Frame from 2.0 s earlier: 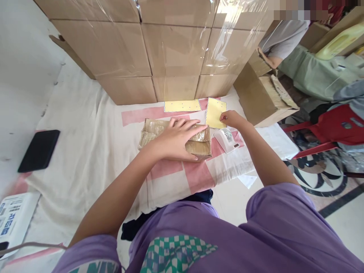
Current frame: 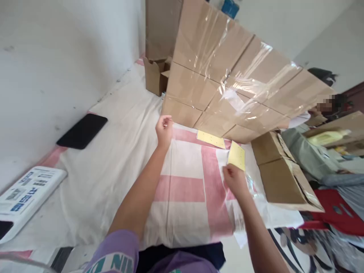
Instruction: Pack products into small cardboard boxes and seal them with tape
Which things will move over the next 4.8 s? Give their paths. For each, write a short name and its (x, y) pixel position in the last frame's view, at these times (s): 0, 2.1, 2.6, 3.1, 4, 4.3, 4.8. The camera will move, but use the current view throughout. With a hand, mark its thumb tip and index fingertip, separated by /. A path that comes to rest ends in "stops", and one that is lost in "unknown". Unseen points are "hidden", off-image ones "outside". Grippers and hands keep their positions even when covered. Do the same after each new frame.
small cardboard box: (156, 76) (113, 78) (110, 78) (197, 166) (230, 187) (233, 187) (223, 184)
small green packet: hidden hidden (179, 148) (270, 175) (227, 188) stops
left hand: (170, 122)/(172, 118) (120, 109)/(116, 98) (106, 93)/(108, 89) (176, 170)/(172, 156) (204, 191)/(196, 161) (207, 200)/(209, 185) (197, 186)/(202, 171)

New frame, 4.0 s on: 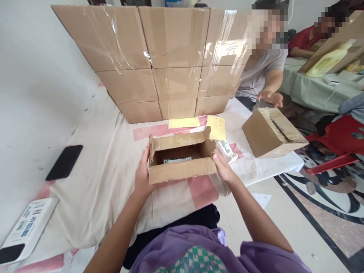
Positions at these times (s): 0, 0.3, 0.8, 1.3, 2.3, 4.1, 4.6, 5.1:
small cardboard box: (182, 158) (183, 156) (178, 158) (180, 151) (187, 147) (178, 149) stops
white tape dispenser: (226, 150) (226, 150) (226, 150) (226, 150) (226, 150) (231, 160) (231, 158) (243, 177)
left hand: (163, 170)/(143, 147) (167, 177)/(168, 163) (158, 168)/(160, 154) (154, 157)/(159, 137) (175, 151)/(178, 135) (230, 178)/(232, 154) (231, 166)/(225, 140) (237, 172)/(232, 168)
right hand: (220, 150)/(205, 145) (220, 151)/(208, 139) (213, 151)/(200, 148) (209, 153)/(200, 146) (221, 145)/(211, 134) (238, 156)/(233, 155) (236, 154)/(240, 155) (240, 176)/(238, 182)

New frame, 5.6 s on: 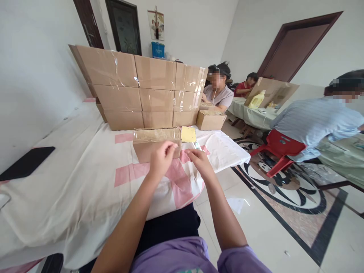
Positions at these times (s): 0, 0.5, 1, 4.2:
small cardboard box: (155, 144) (158, 145) (159, 146) (217, 124)
strip of clear tape: (182, 149) (171, 129) (170, 132) hidden
left hand: (174, 144)/(174, 149) (166, 129)/(158, 133) (168, 130)/(161, 134) (92, 128)/(89, 135)
right hand: (187, 150)/(186, 155) (175, 128)/(174, 125) (174, 133)/(176, 128) (135, 139)/(135, 129)

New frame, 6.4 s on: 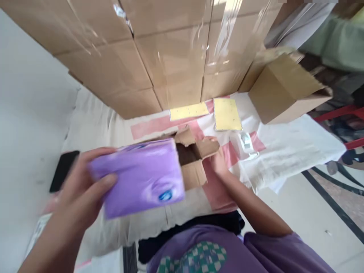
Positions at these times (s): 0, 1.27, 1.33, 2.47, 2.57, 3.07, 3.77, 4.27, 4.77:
small cardboard box: (192, 158) (150, 145) (148, 146) (158, 160) (157, 159) (163, 157) (155, 151) stops
purple soft pack: hidden hidden (146, 144) (156, 153) (156, 153) (156, 153) (156, 153) hidden hidden
right hand: (212, 142)/(203, 143) (188, 138)/(177, 131) (188, 136)/(178, 131) (189, 151)/(175, 145) (190, 149)/(175, 144) (198, 148)/(176, 139) (279, 156)/(273, 151) (256, 152)/(249, 155) (260, 147)/(260, 148)

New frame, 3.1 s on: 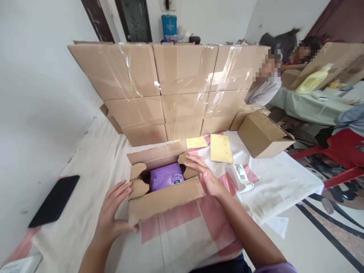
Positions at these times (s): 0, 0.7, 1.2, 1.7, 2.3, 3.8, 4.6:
small cardboard box: (165, 184) (157, 178) (160, 176) stops
left hand: (141, 228)/(134, 194) (140, 180)/(138, 153) (182, 201)/(195, 193) (247, 190)/(243, 163) (247, 191)/(243, 165) stops
right hand: (204, 174)/(184, 165) (269, 185)/(263, 179) (250, 180)/(245, 183) (252, 176)/(253, 177) (248, 173)/(248, 176) (250, 181)/(258, 175) (259, 188)/(264, 189)

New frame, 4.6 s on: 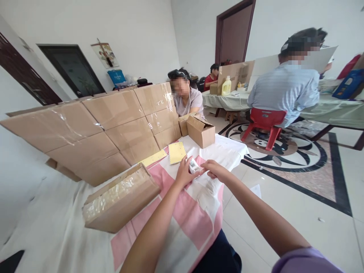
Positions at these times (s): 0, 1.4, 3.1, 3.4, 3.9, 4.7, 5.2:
strip of clear tape: hidden hidden hidden hidden (205, 176) (187, 181) (135, 203)
left hand: (200, 172)/(193, 156) (198, 172)/(190, 159) (201, 174)/(193, 159) (201, 174)/(193, 160) (203, 175)/(194, 160) (183, 174)/(181, 166) (88, 213)/(97, 208)
right hand: (200, 165)/(204, 164) (199, 173)/(205, 169) (203, 175)/(208, 171) (207, 175)/(210, 173) (207, 177)/(212, 174) (197, 190)/(206, 190) (169, 196)/(176, 195)

